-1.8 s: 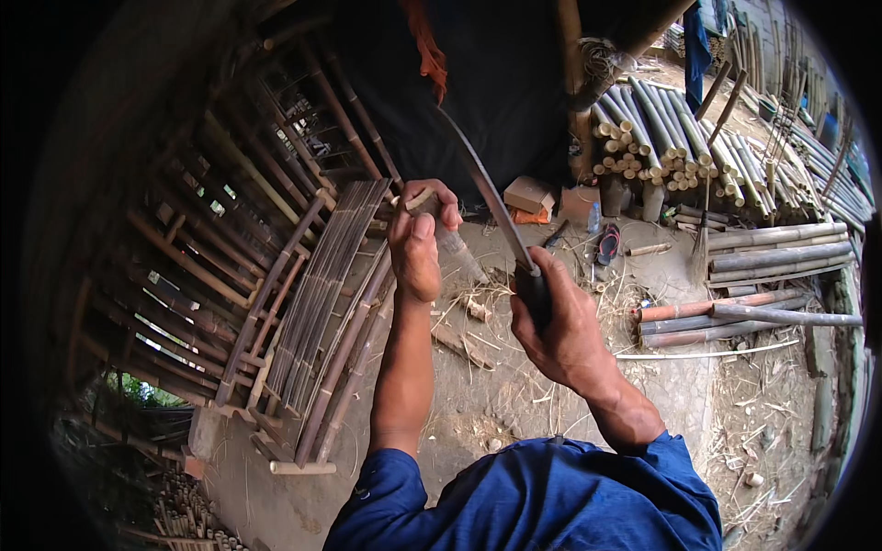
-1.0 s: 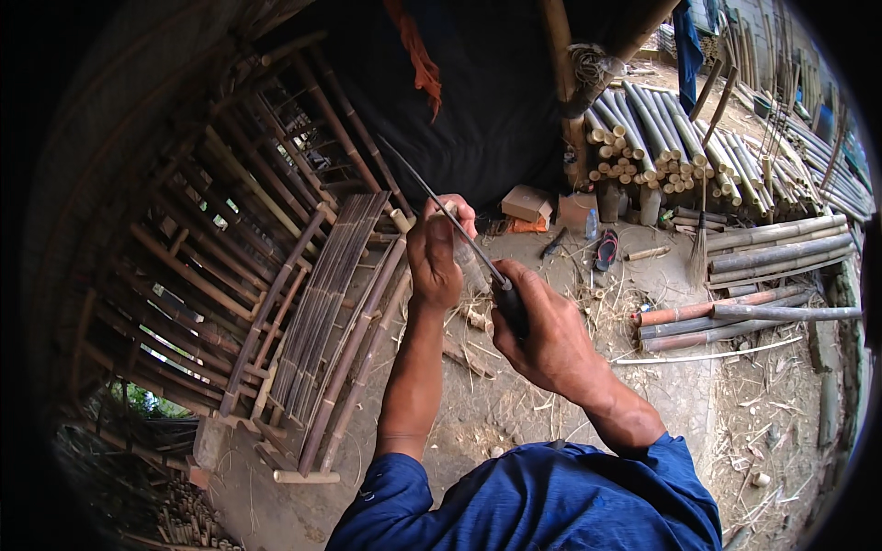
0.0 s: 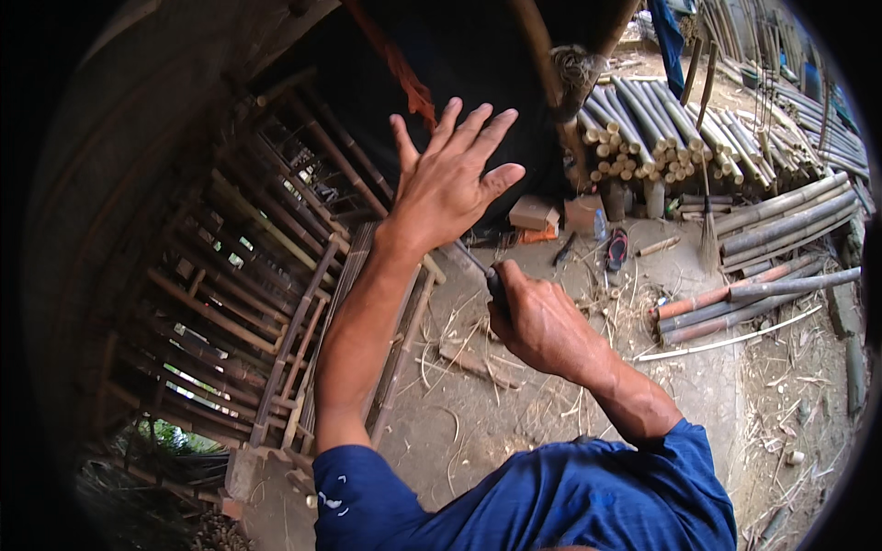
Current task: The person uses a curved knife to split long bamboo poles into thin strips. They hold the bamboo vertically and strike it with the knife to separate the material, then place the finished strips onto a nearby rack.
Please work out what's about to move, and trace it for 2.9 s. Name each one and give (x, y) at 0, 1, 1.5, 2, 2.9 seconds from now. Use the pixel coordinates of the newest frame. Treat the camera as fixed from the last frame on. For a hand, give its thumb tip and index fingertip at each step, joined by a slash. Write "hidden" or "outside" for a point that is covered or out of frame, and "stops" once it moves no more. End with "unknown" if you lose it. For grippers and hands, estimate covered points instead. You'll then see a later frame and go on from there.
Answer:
curved knife with black handle: (466, 253) (446, 276) (437, 286) (453, 304) (511, 379)
long dark-skinned bamboo strip: (456, 258) (436, 240) (375, 224) (418, 257) (431, 279)
thin pale bamboo strip: hidden hidden (342, 216) (379, 250) (419, 309)
left hand: (524, 189)/(506, 129) (423, 187)/(415, 165) (375, 227)/(371, 243) (413, 233)/(405, 243) (416, 233)/(403, 239)
right hand: (499, 321)/(510, 302) (502, 314)/(507, 306) (480, 339)/(475, 304) (489, 344)/(485, 320) (527, 400)/(530, 389)

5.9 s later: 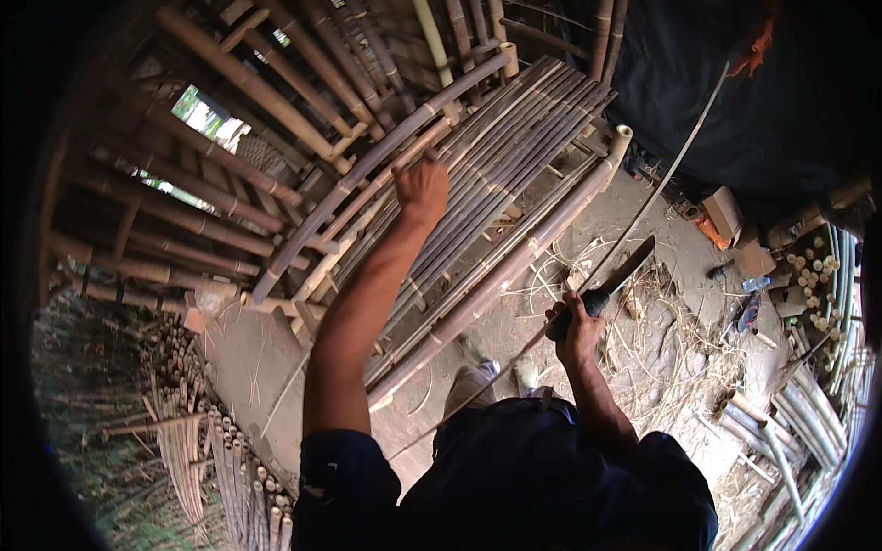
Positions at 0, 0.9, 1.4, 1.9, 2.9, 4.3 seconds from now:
curved knife with black handle: (611, 284) (620, 226) (593, 223) (636, 203) (542, 229) (590, 204)
long dark-skinned bamboo strip: (586, 282) (542, 189) (573, 236) (591, 230) (576, 209) (540, 199)
thin pale bamboo strip: (365, 262) (432, 223) stops
left hand: (433, 175)/(423, 150) (522, 206)/(514, 228) (557, 261)/(559, 258) (568, 277)/(565, 255) (585, 246)/(569, 211) (524, 233)/(527, 220)
right hand: (572, 292)/(572, 296) (585, 238)/(599, 238) (601, 251)/(609, 264) (642, 226)/(638, 241) (562, 260)/(568, 256) (602, 222)/(602, 232)

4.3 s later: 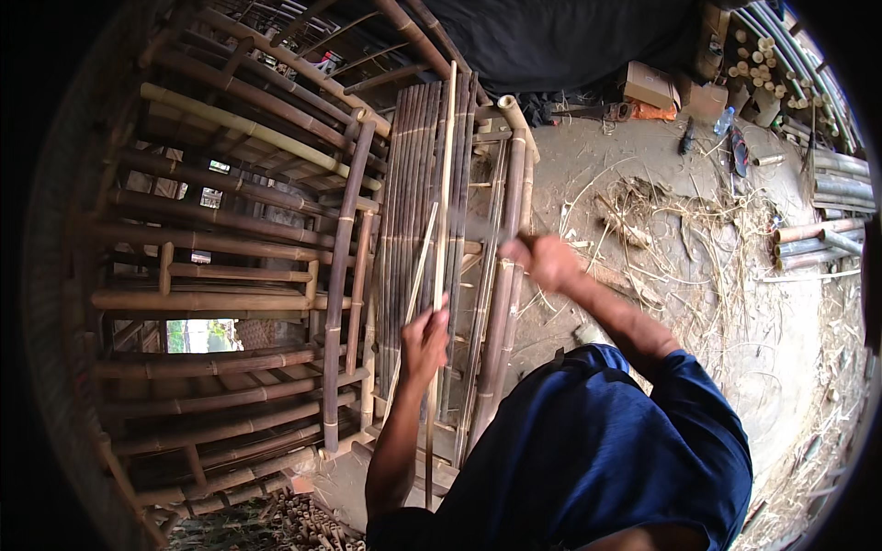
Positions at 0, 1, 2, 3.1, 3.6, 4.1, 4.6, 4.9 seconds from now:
curved knife with black handle: (489, 234) (564, 113) (524, 142) (525, 357) (585, 344) (543, 430) (642, 296) (644, 270)
long dark-skinned bamboo strip: (440, 275) (499, 268) (483, 283) (363, 464) (527, 413) (549, 401) (606, 390) (608, 380)
left hand: (445, 318)/(445, 298) (449, 446)/(442, 414) (472, 394)/(458, 356) (368, 463)/(363, 439) (490, 489)/(477, 468) (565, 441)/(554, 409) (586, 457)/(590, 425) (569, 480)/(574, 449)
right hand: (506, 247)/(524, 242) (585, 129)/(603, 142) (543, 161)/(558, 182) (515, 380)/(515, 390) (553, 364)/(549, 369) (572, 437)/(588, 409) (643, 336)/(652, 337) (660, 297)/(666, 304)

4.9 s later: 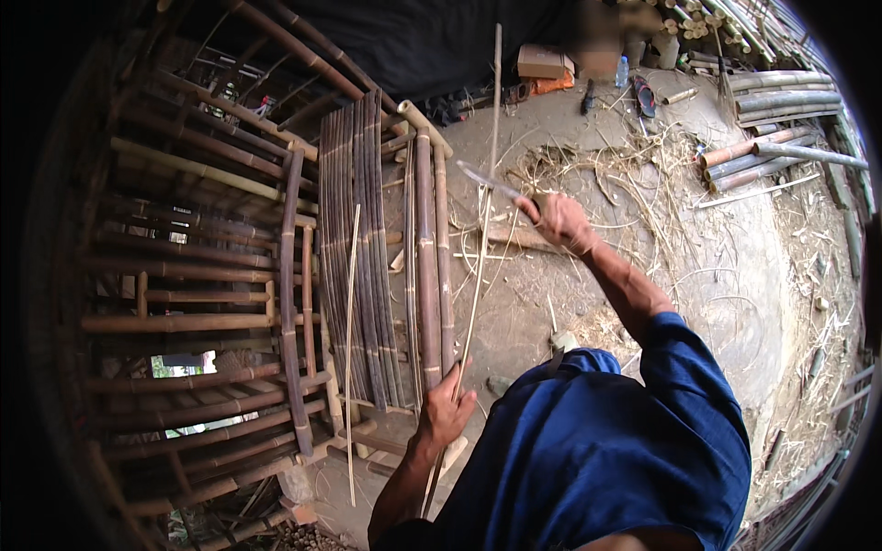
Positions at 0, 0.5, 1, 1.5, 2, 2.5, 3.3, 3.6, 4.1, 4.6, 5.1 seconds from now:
curved knife with black handle: (499, 187) (548, 155) (468, 259) (475, 200) (480, 214) (573, 157) (504, 159) (481, 323) (484, 275) (540, 143) (519, 190)
long dark-skinned bamboo strip: (477, 282) (504, 276) (452, 264) (449, 288) (455, 302) (447, 297) (487, 301) (482, 304) (475, 290) (491, 286) (489, 274)
left hand: (469, 393)/(464, 359) (435, 424)/(431, 396) (455, 291)/(467, 295) (450, 362)/(453, 343) (450, 399)/(452, 381) (433, 419)/(444, 415) (463, 412)/(463, 416) (500, 345)/(492, 326) (471, 392)/(460, 367) (450, 450)/(440, 424) (451, 340)/(436, 311)
right hand: (518, 203)/(540, 216) (534, 170)/(535, 193) (483, 275)/(516, 267) (494, 214)/(525, 216) (501, 222)/(525, 217) (558, 176)/(567, 204) (515, 187)/(538, 192) (502, 328)/(522, 315) (507, 275)/(529, 273) (556, 159)/(558, 169) (500, 214)/(500, 228)

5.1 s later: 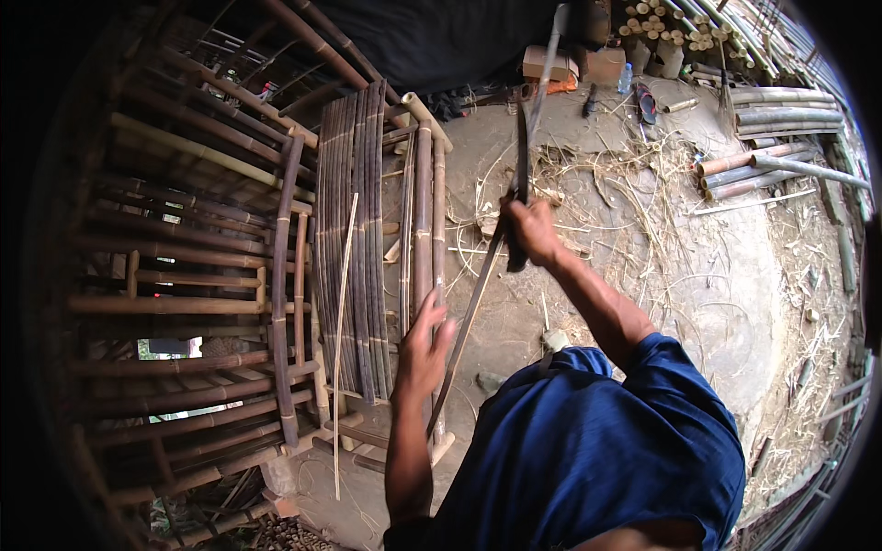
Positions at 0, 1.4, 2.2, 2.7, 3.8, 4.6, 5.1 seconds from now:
curved knife with black handle: (522, 179) (595, 117) (564, 143) (481, 316) (533, 222) (599, 157) (526, 264)
long dark-skinned bamboo strip: (489, 262) (490, 252) (507, 272) (481, 294) (501, 268) (528, 304) (501, 316)
left hand: (450, 327)/(435, 298) (414, 440)/(415, 423) (435, 436)/(437, 446) (467, 338)/(463, 349) (470, 370)/(466, 370) (429, 461)/(427, 454) (498, 337)/(502, 328)
right hand: (503, 202)/(501, 217) (585, 111)/(598, 146) (546, 155)/(554, 173) (498, 315)/(520, 313) (548, 229)/(566, 235) (595, 162)/(592, 185) (516, 264)/(525, 284)

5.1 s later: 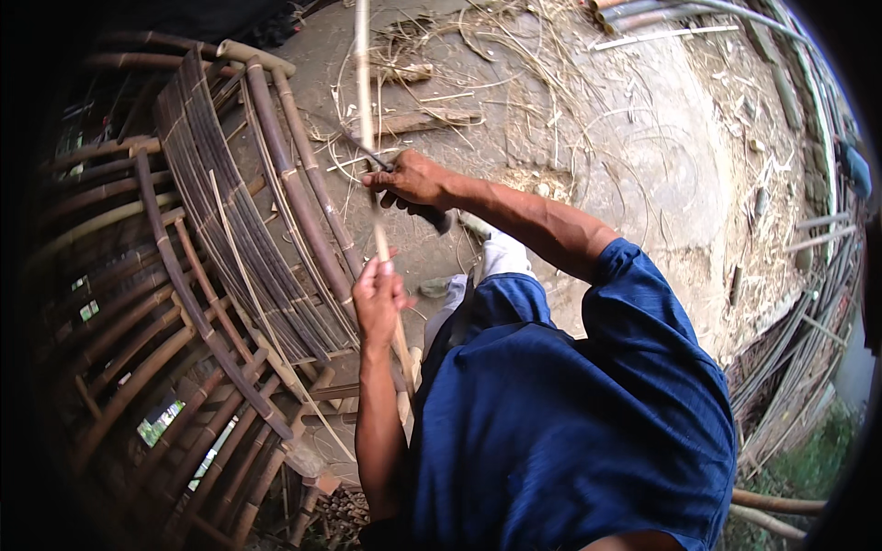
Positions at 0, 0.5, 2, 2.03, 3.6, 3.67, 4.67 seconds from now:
curved knife with black handle: (386, 168) (539, 194) (361, 61) (356, 51) (524, 225) (523, 225) (420, 219)
long dark-skinned bamboo strip: (380, 241) (315, 354) (369, 313) (359, 311) (425, 322) (428, 324) (369, 309)
left hand: (385, 269)/(389, 253) (333, 386)/(333, 372) (416, 467)/(418, 450) (416, 469)/(421, 452) (453, 361)/(453, 357) (455, 360)/(456, 360) (394, 377)/(408, 376)
right hand: (372, 176)/(395, 192) (527, 174)/(533, 202) (362, 78)/(398, 82) (368, 62)/(404, 70) (526, 261)/(539, 256) (531, 263)/(541, 261) (428, 257)/(438, 252)

